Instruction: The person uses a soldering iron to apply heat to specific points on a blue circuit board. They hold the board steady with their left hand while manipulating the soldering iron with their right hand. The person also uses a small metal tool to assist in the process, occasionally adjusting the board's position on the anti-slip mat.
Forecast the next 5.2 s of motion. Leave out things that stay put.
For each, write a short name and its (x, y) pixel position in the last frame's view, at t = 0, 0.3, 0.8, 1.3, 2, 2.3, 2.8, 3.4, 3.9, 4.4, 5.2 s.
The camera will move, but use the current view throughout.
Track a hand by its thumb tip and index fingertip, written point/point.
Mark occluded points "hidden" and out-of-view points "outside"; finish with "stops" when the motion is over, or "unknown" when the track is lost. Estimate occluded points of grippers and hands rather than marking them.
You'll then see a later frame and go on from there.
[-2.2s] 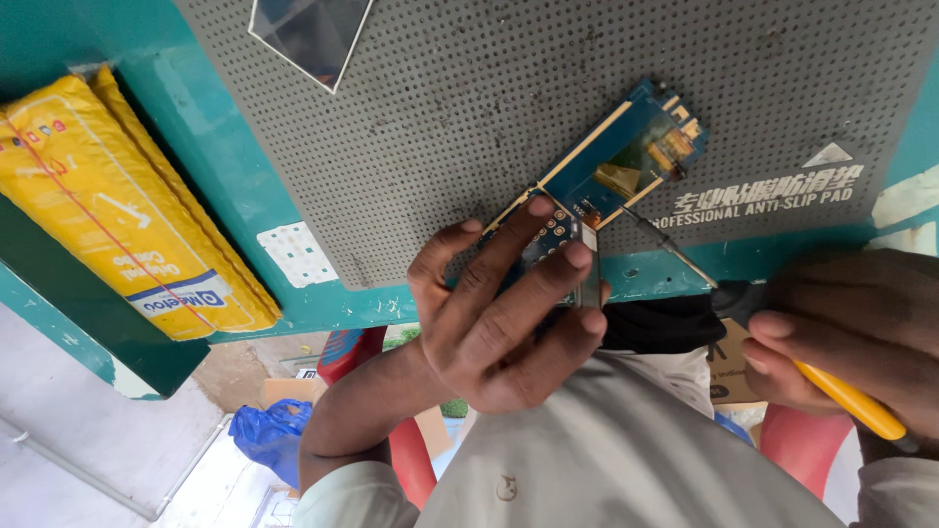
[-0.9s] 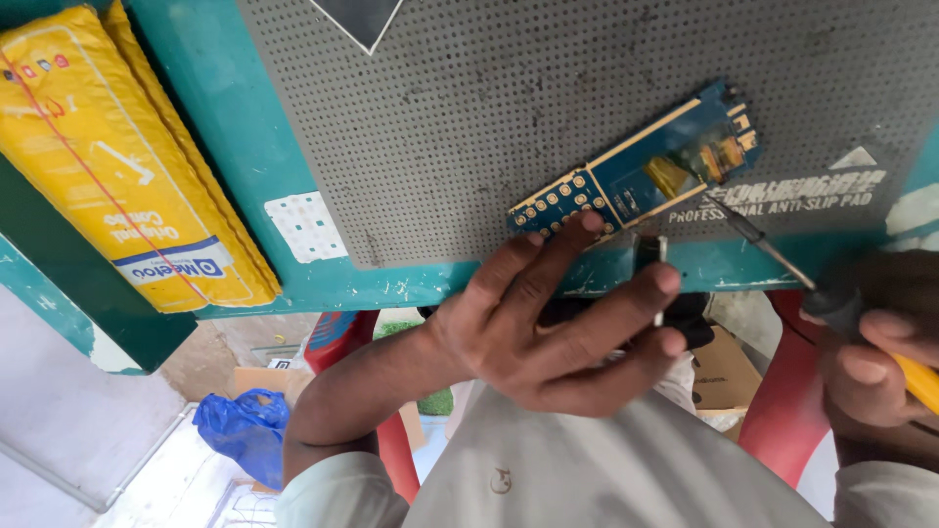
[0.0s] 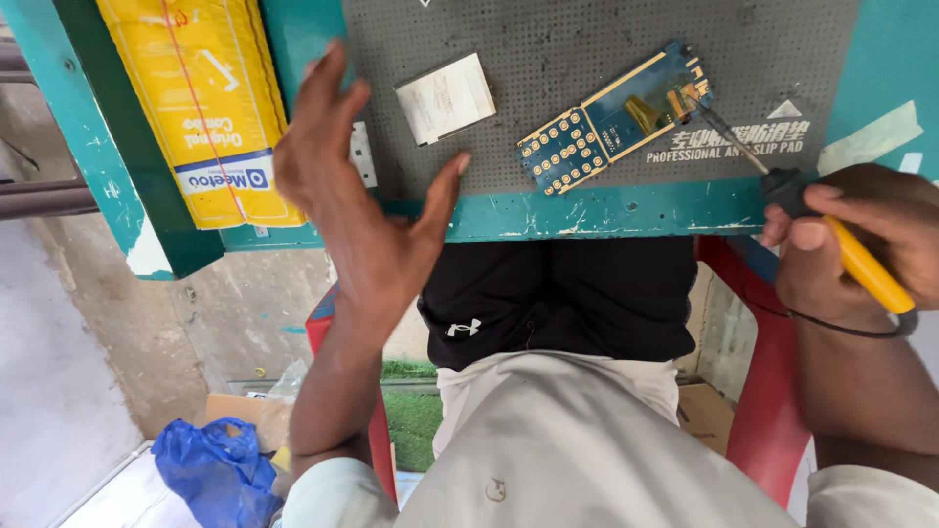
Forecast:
blue circuit board: (613, 120) (607, 118) (606, 88) stops
yellow-handled soldering iron: (786, 191) (744, 209) (726, 226) (726, 238) (718, 235) (716, 236) (716, 229) (714, 229) (711, 225) stops
left hand: (458, 157)/(366, 104) (564, 196)/(530, 125) (586, 175)/(531, 102) (581, 168)/(529, 107) (567, 163)/(533, 109) stops
right hand: (806, 221)/(819, 200) (744, 230)/(772, 214) (717, 250)/(754, 224) (724, 258)/(755, 224) (707, 247)/(738, 240) (704, 251)/(734, 245) (702, 245)/(736, 236) (699, 246)/(733, 234) (700, 242)/(727, 227) stops

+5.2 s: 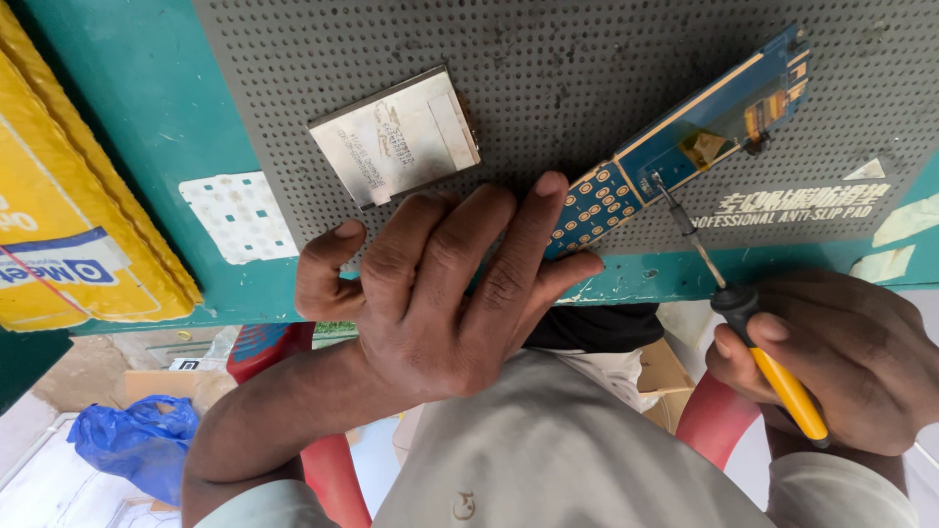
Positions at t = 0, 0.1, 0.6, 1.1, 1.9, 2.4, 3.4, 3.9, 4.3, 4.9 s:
blue circuit board: (666, 153) (666, 153) (670, 161) (661, 175) (651, 162) (648, 158) (645, 165) (651, 165) (649, 166) (655, 176)
yellow-handled soldering iron: (737, 305) (735, 305) (745, 315) (850, 325) (762, 298) (770, 287) (769, 286) (775, 287) (780, 286) (821, 305)
left hand: (585, 256)/(541, 180) (583, 256)/(539, 180) (589, 262)/(544, 183) (583, 276)/(534, 194) (573, 272)/(531, 179) (574, 269)/(527, 181) (568, 284)/(525, 191) (570, 285)/(528, 193) (573, 287)/(531, 195) (565, 293)/(521, 201)
right hand: (713, 325)/(761, 325) (714, 324)/(760, 322) (732, 337)/(789, 327) (858, 380)/(889, 328) (758, 315)/(796, 308) (758, 309)/(796, 308) (758, 306)/(792, 310) (769, 305)/(806, 305) (776, 310)/(810, 294) (804, 357)/(852, 322)

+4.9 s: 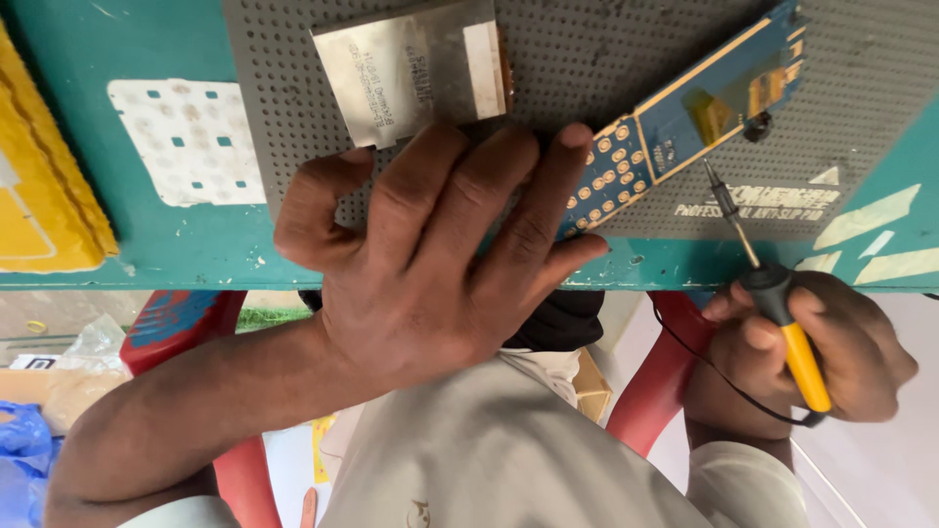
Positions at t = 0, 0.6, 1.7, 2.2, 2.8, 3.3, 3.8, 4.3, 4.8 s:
blue circuit board: (673, 125) (673, 52) stops
yellow-handled soldering iron: (769, 289) (574, 357) (518, 287) (594, 287) (551, 276) stops
thin metal blade tool: hidden hidden hidden hidden (777, 281) (740, 285) (728, 246) (707, 294) (723, 255)
left hand: (571, 243)/(546, 135) (555, 401)/(568, 312) (524, 315)/(536, 278) (582, 315)/(602, 281) (542, 305)/(557, 274) (542, 306)/(566, 271) (539, 299)/(569, 270) (541, 298)/(570, 280) (544, 296)/(561, 286)
right hand: (757, 334)/(792, 306) (595, 383)/(576, 377) outside outside (777, 283)/(806, 295) (747, 288)/(772, 281) (725, 248)/(756, 261) (707, 263)/(748, 276) (717, 269)/(740, 279)

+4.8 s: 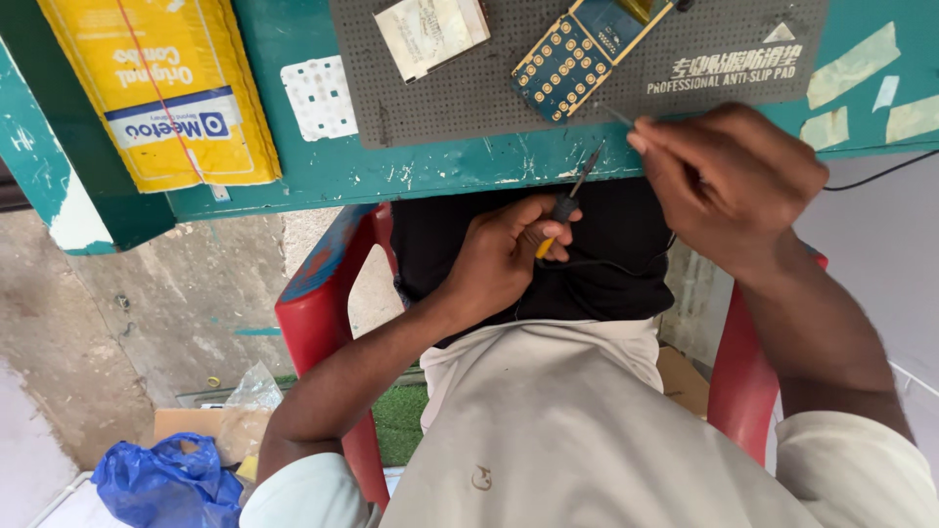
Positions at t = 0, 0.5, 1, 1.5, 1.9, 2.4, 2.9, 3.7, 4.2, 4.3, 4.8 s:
thin metal blade tool: (637, 128) (631, 162) (638, 141) (633, 159) (653, 137) (645, 163) (644, 173) (638, 185) (655, 166) (639, 172) (648, 183)
left hand: (557, 221)/(572, 216) (556, 223)/(569, 214) (574, 238)/(560, 216) (576, 239)/(558, 214) (579, 242)/(555, 216) (586, 251)/(554, 225) (587, 253)/(555, 226) (588, 256)/(547, 229) (589, 255)/(549, 231) (588, 255)/(549, 232) (589, 251)/(551, 222)
right hand: (644, 142)/(647, 135) (631, 152)/(646, 141) (644, 141)/(656, 132) (641, 145)/(653, 136) (656, 143)/(667, 140) (656, 161)/(664, 148) (660, 161)/(663, 151) (652, 170)/(660, 161) stops

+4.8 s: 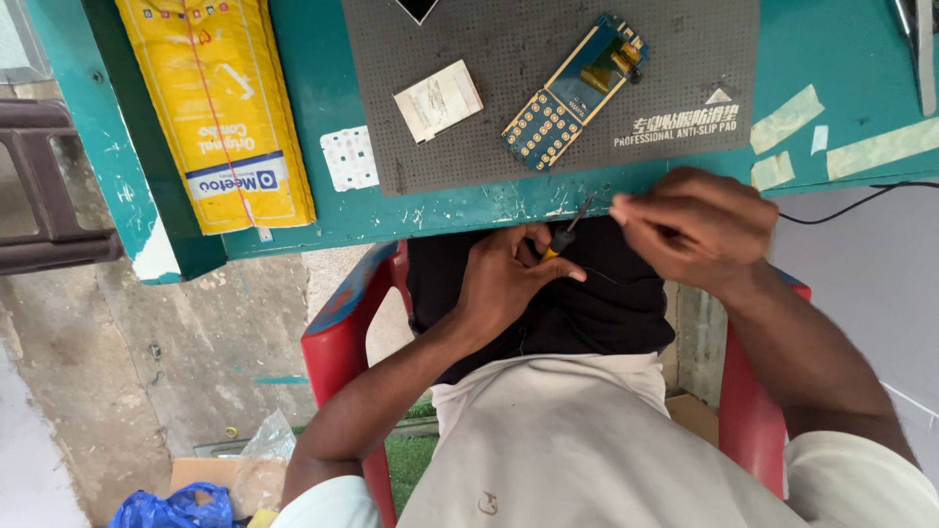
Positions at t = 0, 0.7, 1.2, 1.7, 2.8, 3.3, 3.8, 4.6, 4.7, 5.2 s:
yellow-handled soldering iron: (562, 239) (566, 240) (559, 239) (557, 240) (559, 244) (554, 253) (574, 264) (675, 270) (723, 252) outside
thin metal blade tool: (616, 207) (626, 179) (609, 195) (609, 195) (851, 75) hidden hidden hidden hidden hidden
left hand: (578, 271)/(543, 247) (569, 260)/(559, 244) (543, 253)/(561, 240) (542, 250)/(564, 243) (558, 257)/(571, 249) (558, 264)/(570, 256) (573, 283)/(579, 261) (636, 278)/(659, 252) (610, 262)/(640, 225) (556, 173)/(491, 104)
right hand: (620, 192)/(629, 188) (632, 183)/(633, 176) (621, 186)/(625, 179) (622, 185)/(626, 174) (887, 74)/(875, 84) outside unknown

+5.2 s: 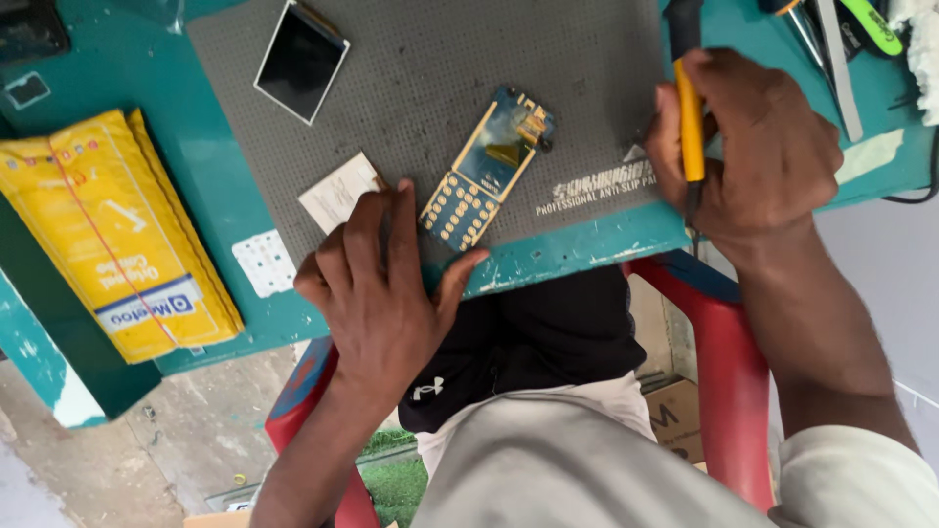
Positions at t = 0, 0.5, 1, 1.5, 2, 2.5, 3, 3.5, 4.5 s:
yellow-handled soldering iron: (682, 26) (646, 0) (650, 7) (654, 15) (650, 77) (651, 80) (651, 80) (668, 200) (635, 243)
left hand: (483, 251)/(399, 191) (475, 241)/(411, 195) (478, 244)/(408, 197) (479, 245)/(409, 197) (479, 243)/(409, 196) (478, 242)/(410, 196) (479, 244)/(411, 197) (475, 244)/(405, 199) (464, 241)/(403, 196)
right hand: (685, 82)/(706, 56) (645, 60)/(642, 41) (652, 58)/(644, 26) (649, 57)/(643, 21) (653, 57)/(639, 15) (654, 59)/(637, 14) (654, 59)/(642, 21) (677, 226)/(692, 196) (646, 258)/(669, 236)

